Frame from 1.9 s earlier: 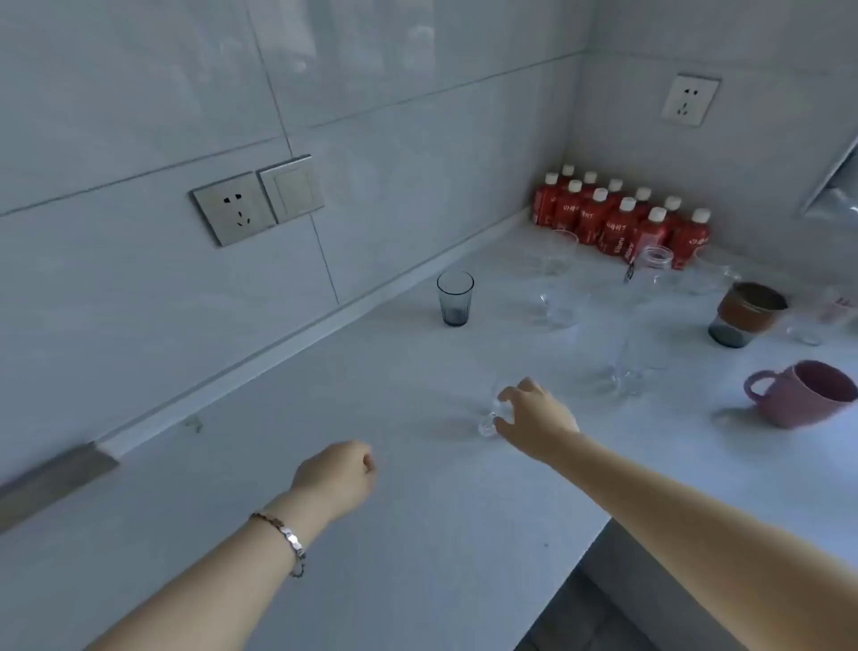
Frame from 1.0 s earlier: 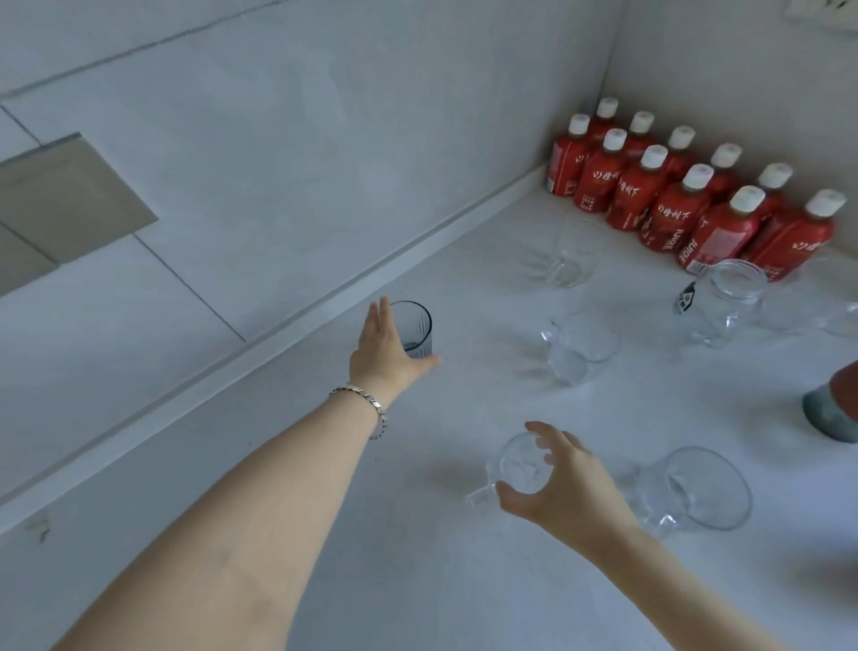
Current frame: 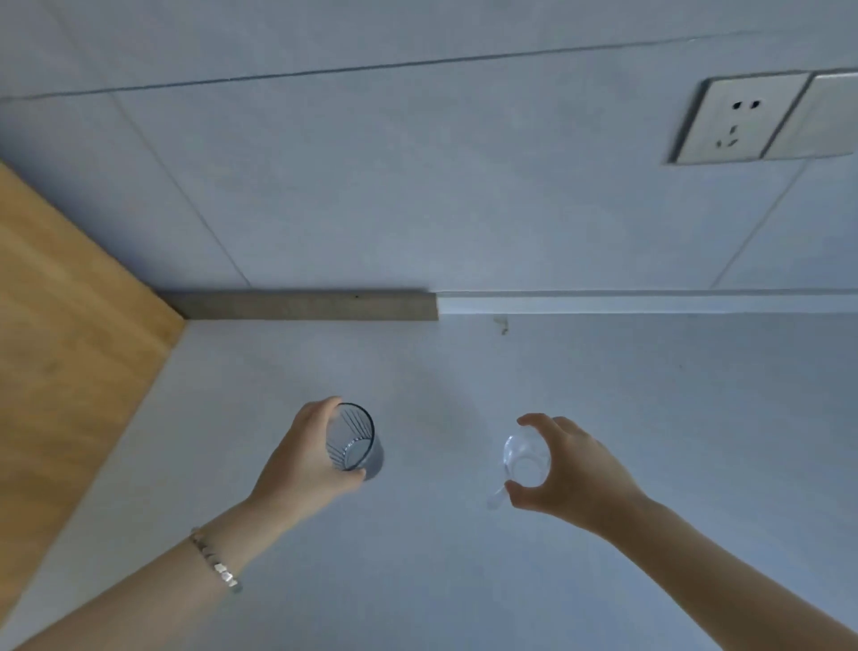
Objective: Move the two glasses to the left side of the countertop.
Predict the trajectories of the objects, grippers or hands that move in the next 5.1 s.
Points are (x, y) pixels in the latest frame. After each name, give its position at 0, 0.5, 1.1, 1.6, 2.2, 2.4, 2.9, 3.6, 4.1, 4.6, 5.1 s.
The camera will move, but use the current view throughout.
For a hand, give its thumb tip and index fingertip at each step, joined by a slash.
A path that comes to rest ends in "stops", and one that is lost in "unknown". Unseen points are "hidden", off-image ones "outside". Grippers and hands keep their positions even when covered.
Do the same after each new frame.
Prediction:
gray ribbed glass: (354, 440) (150, 354) (182, 313) (172, 315) hidden hidden hidden hidden hidden hidden (170, 321)
clear glass mug: (524, 460) (298, 426) (243, 332) (229, 327) stops
clear glass mug: outside outside outside outside outside outside outside outside outside (583, 449) (282, 353)
clear glass mug: outside outside outside outside outside outside outside outside outside (792, 507) (391, 403)
left hand: (362, 474)/(344, 404) (150, 372)/(127, 326) (179, 328)/(163, 291) (170, 331)/(151, 297) (426, 407)/(426, 411) (581, 456)/(579, 463) outside outside outside (658, 481)/(599, 414) (294, 352)/(255, 340)
right hand: (496, 484)/(510, 411) (234, 441)/(276, 383) (194, 338)/(225, 303) (206, 340)/(230, 294) (533, 483)/(550, 464) (735, 580)/(743, 555) outside outside outside (768, 531)/(770, 446) (362, 430)/(383, 370)

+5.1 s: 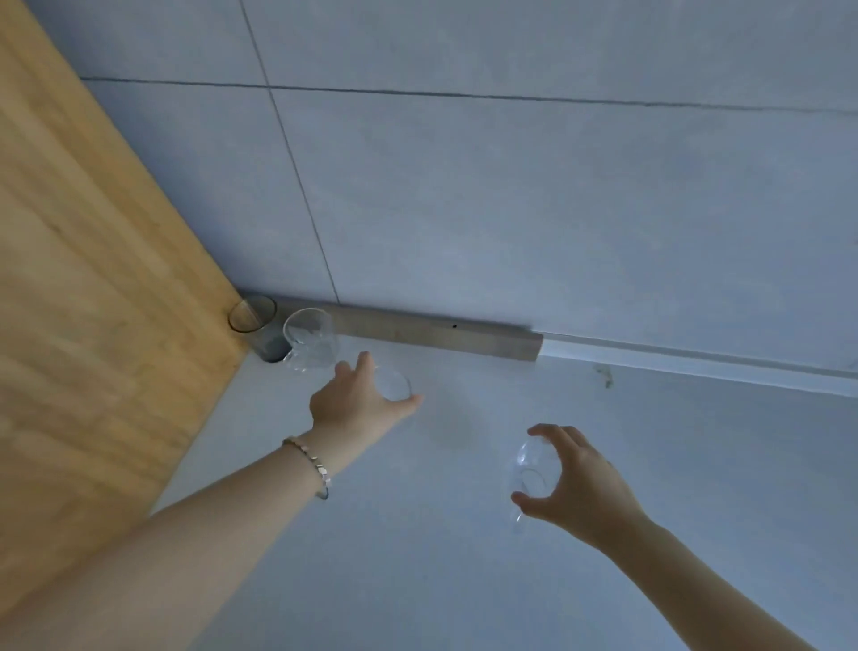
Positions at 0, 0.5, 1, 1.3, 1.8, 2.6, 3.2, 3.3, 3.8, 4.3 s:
clear glass mug: (391, 385) (380, 344) (379, 346) (374, 344) (358, 334) hidden hidden hidden hidden hidden
clear glass mug: (536, 468) (477, 421) (450, 398) (406, 352) stops
left hand: (421, 393)/(373, 371) (400, 336)/(354, 325) (377, 358)/(371, 311) (369, 356)/(370, 310) (364, 399)/(370, 345) outside outside outside outside outside
right hand: (507, 497)/(522, 427) (445, 437)/(461, 382) (423, 411)/(445, 361) (391, 367)/(413, 324) (439, 400)/(449, 375) outside unknown

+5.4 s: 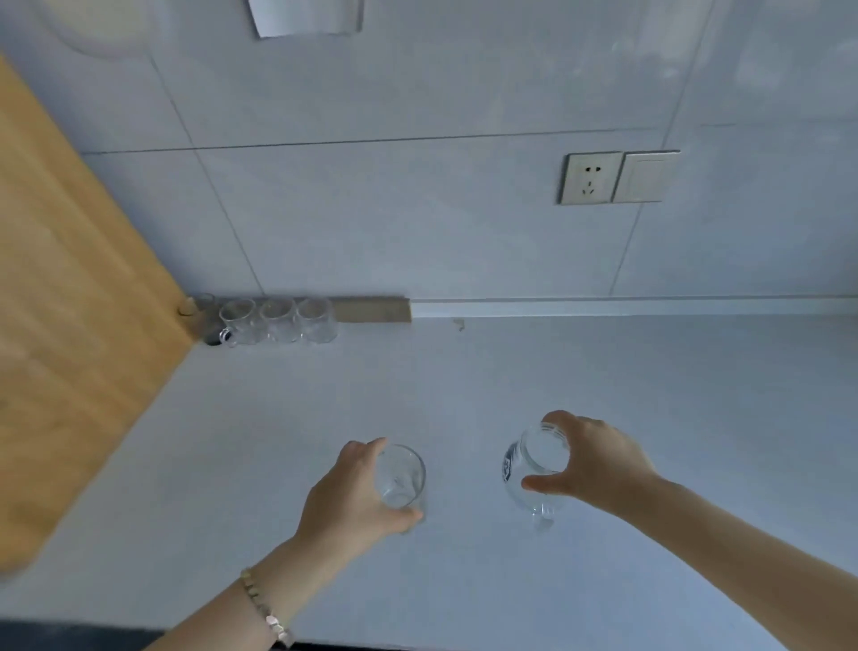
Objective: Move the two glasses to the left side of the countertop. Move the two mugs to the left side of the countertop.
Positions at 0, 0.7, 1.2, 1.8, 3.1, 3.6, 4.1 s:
clear glass cup: (398, 478) (252, 393) (254, 377) (188, 365) (178, 363) stops
glass jar mug with black logo: (535, 467) (364, 335) (350, 316) stops
left hand: (422, 508)/(390, 433) (257, 389)/(234, 356) (264, 369)/(241, 343) (192, 367)/(174, 349) (377, 411)/(357, 404) (813, 582)/(800, 578) outside
right hand: (517, 475)/(534, 420) (340, 333)/(366, 310) (333, 317)/(356, 298) (333, 366)/(346, 363) (438, 476)/(460, 469) outside outside

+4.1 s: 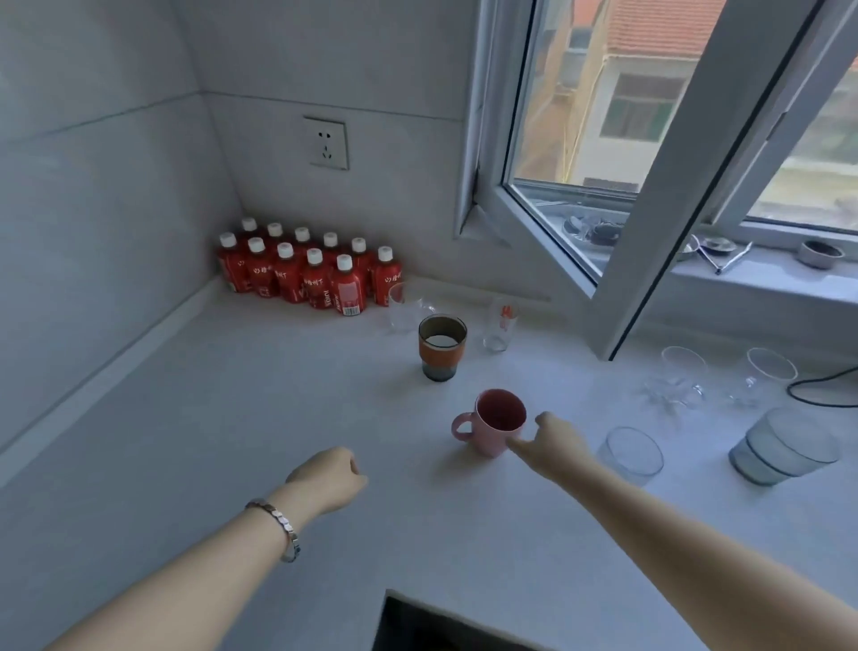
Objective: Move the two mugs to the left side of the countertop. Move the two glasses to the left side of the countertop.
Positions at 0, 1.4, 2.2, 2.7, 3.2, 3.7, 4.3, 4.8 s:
dark glass cup with orange sleeve: (441, 348) (401, 450) hidden hidden hidden hidden hidden hidden
pink mug: (496, 421) (520, 427) outside hidden hidden hidden hidden hidden
left hand: (358, 474)/(357, 480) (450, 463)/(393, 400) unknown
right hand: (507, 437)/(534, 428) (523, 450)/(499, 387) unknown

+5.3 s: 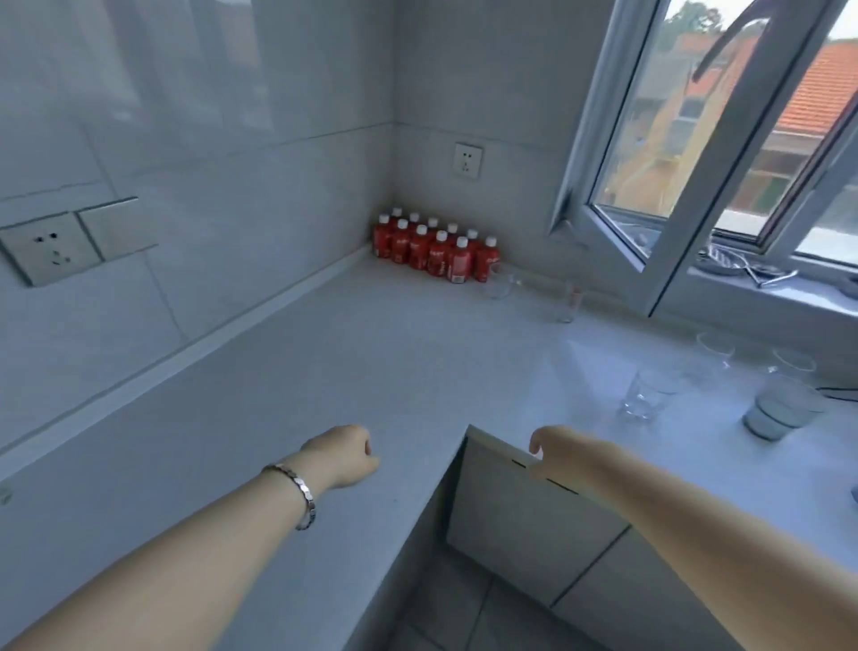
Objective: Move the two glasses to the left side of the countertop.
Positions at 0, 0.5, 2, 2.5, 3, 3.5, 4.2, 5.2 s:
clear glass mug with wide rim: (501, 281) (501, 281) (482, 298) (454, 352) outside outside outside outside
clear glass with red lettering: (570, 302) (570, 302) (563, 310) (534, 343) (395, 539) outside outside outside
left hand: (373, 460)/(371, 467) (486, 353)/(479, 355) (495, 294)/(486, 272) (485, 357)/(456, 321) outside/(219, 629) unknown
right hand: (528, 463)/(535, 455) (623, 388)/(622, 384) (555, 301)/(565, 286) (532, 345)/(521, 314) (397, 572)/(346, 511) outside outside outside

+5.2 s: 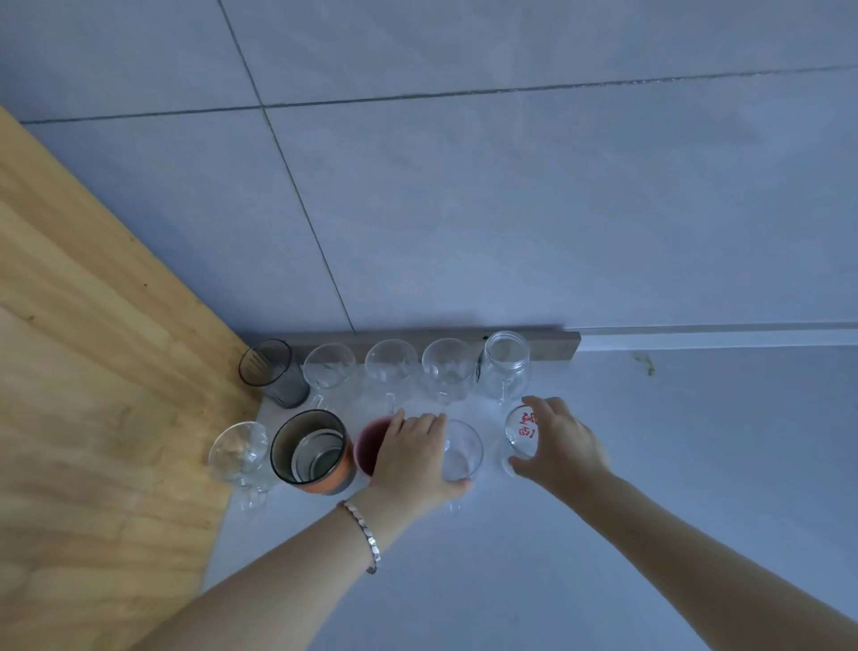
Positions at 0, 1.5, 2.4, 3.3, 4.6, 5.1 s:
clear glass with red lettering: (523, 435) hidden hidden hidden (524, 460) (524, 460)
left hand: (471, 474)/(445, 407) outside unknown

